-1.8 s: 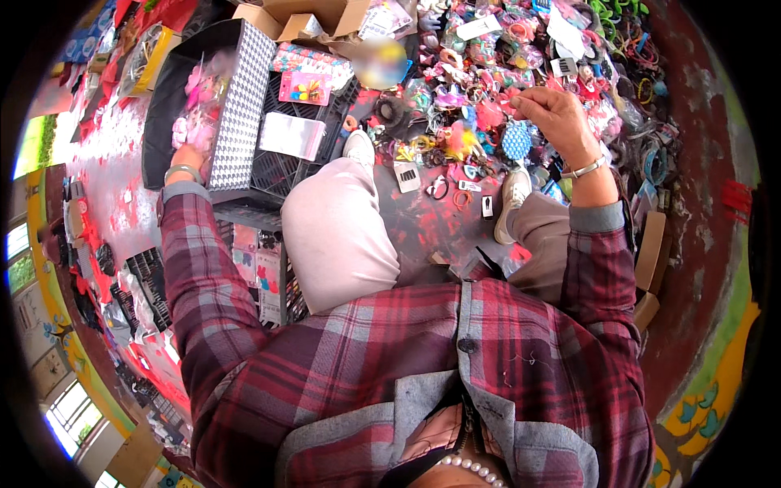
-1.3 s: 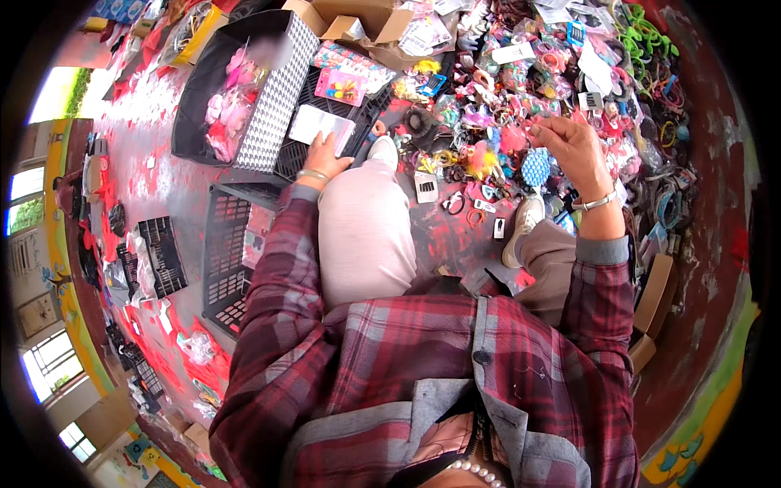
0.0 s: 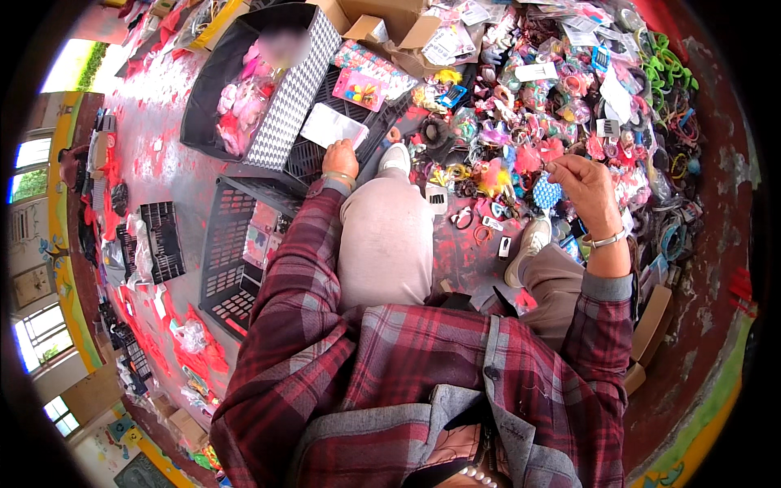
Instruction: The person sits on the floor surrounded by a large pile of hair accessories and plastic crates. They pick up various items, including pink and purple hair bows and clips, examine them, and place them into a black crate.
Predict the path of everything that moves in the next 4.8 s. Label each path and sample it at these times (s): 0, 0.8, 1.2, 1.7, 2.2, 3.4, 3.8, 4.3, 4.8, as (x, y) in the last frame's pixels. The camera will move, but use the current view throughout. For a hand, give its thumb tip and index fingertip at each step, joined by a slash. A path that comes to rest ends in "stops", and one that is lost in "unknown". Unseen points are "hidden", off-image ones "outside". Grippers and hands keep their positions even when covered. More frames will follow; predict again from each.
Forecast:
clear plastic bag: hidden hidden hidden hidden hidden (341, 126) (343, 129) (349, 132) (405, 161)
left hand: (349, 151)/(347, 148) (356, 145)/(343, 137) (349, 142)/(347, 141) (356, 147)/(356, 144) (355, 141)/(352, 144) (364, 153)/(351, 133) (359, 149)/(344, 130) (354, 144)/(332, 127) (352, 146)/(331, 124)
right hand: (554, 166)/(554, 173) (550, 170)/(551, 174) (548, 173)/(551, 176) (546, 173)/(549, 175) (532, 172)/(535, 174) (371, 142)/(373, 144) (377, 149)/(378, 151) (386, 159)/(387, 161) (430, 161)/(427, 163)

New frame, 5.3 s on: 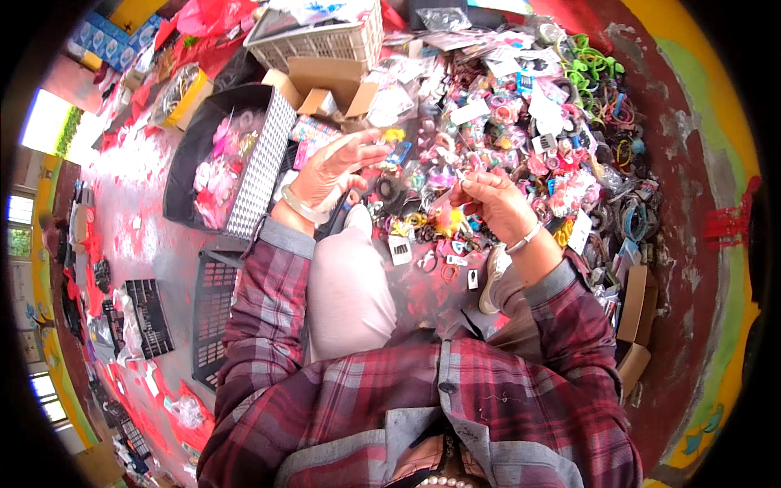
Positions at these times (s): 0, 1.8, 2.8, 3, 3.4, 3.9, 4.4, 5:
clear plastic bag: (437, 189) (490, 146) (491, 160) (485, 157) (490, 154) (490, 154) (497, 181) (487, 200)
left hand: (353, 142)/(374, 139) (481, 160)/(487, 160) (485, 157)/(495, 150) (475, 149)/(490, 151) (482, 150)/(495, 148) (487, 153)/(499, 148) (499, 183)/(510, 171) (472, 240)/(484, 186)
right hand: (467, 182)/(459, 191) (521, 158)/(511, 154) (498, 183)/(496, 168) (501, 179)/(499, 161) (499, 181)/(498, 160) (493, 187)/(491, 176) (477, 205)/(480, 203) (479, 220)/(467, 210)

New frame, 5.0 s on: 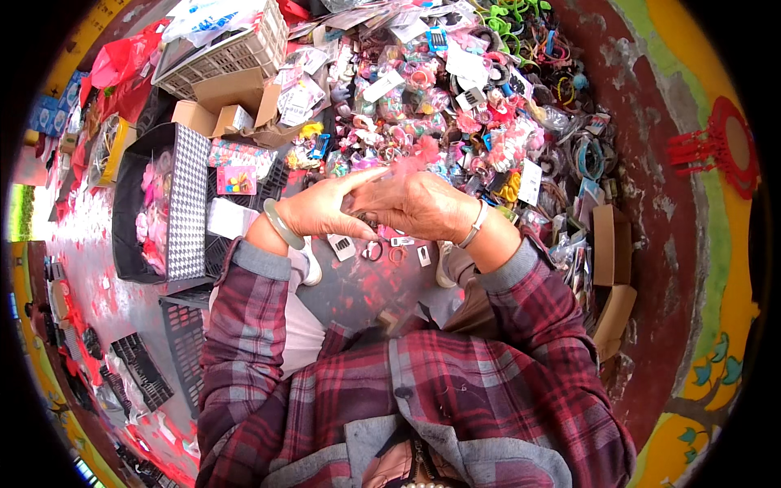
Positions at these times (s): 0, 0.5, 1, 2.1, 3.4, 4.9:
clear plastic bag: (384, 189) (378, 200) (376, 163) (352, 167) (323, 125) (368, 82)
pink flower hair tie: (427, 149) (427, 149) (427, 149) hidden (425, 149) (447, 117)
left hand: (373, 239)/(386, 170) (369, 243)/(391, 180) (331, 152)/(349, 150) (324, 146)/(346, 151) (248, 143)/(284, 142) (295, 98)/(338, 97)
right hand: (375, 216)/(361, 208) (376, 223)/(367, 225) (381, 161)/(362, 153) (361, 172)/(343, 159) (409, 158)/(411, 160) (445, 94)/(436, 93)

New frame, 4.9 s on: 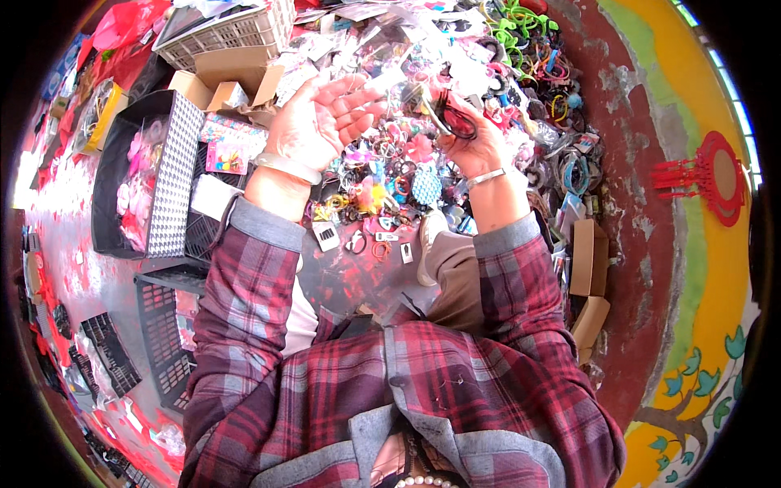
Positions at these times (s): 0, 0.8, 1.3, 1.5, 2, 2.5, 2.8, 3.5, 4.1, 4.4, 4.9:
clear plastic bag: (393, 71) (377, 65) (365, 57) (359, 58) (361, 63) (386, 87) (387, 96) (400, 118) (404, 126) (404, 87) (373, 95)
pink flower hair tie: (455, 117) (457, 96) (444, 82) (432, 89) (469, 96) (455, 97) (433, 107) (427, 123) (428, 147) (437, 111) (382, 121)
left hand: (318, 75)/(361, 80) (306, 72)/(343, 78) (304, 76)/(343, 82) (298, 73)/(339, 74) (300, 81)/(341, 85) (319, 84)/(348, 98) (339, 96)/(365, 108) (362, 115)/(388, 113) (361, 121)/(385, 118) (350, 106)/(363, 112) (358, 93)/(379, 89)
right hand: (460, 94)/(451, 93) (472, 93)/(456, 81) (466, 102)/(449, 70) (458, 98)/(442, 80) (491, 94)/(481, 74) (472, 108)/(477, 91) (453, 117)/(457, 100) (451, 119)/(448, 101) (446, 141)/(438, 126) (463, 108)/(461, 103) (403, 129)/(398, 110)

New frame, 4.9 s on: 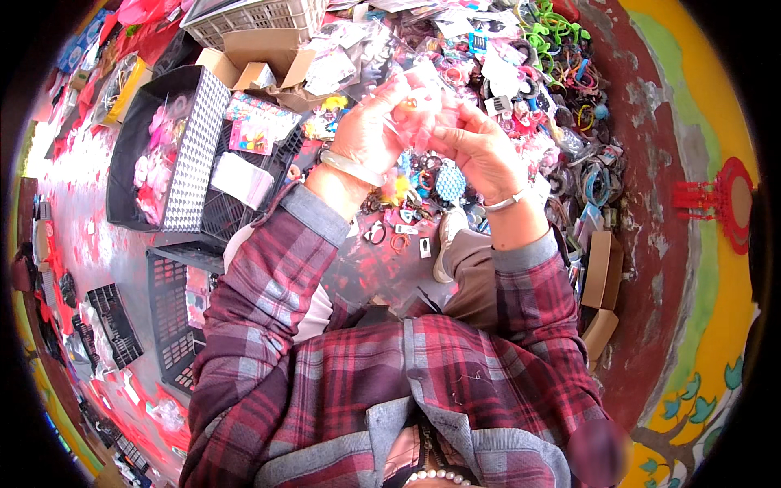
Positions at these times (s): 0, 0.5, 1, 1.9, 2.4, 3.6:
clear plastic bag: (412, 85) (406, 77) (422, 91) (437, 80) (437, 82) (417, 87)
pink flower hair tie: (419, 112) (424, 113) (433, 110) (446, 93) (444, 92) (417, 97)
left hand: (398, 82)/(418, 80) (403, 88)/(425, 83) (420, 104)/(446, 102) (440, 133)/(451, 133) (447, 157)/(452, 151) (374, 76)/(402, 66)
right hand: (441, 123)/(436, 103) (438, 122)/(446, 103) (450, 117)/(445, 94) (457, 111)/(456, 96) (458, 124)/(451, 95) (456, 111)/(452, 101)

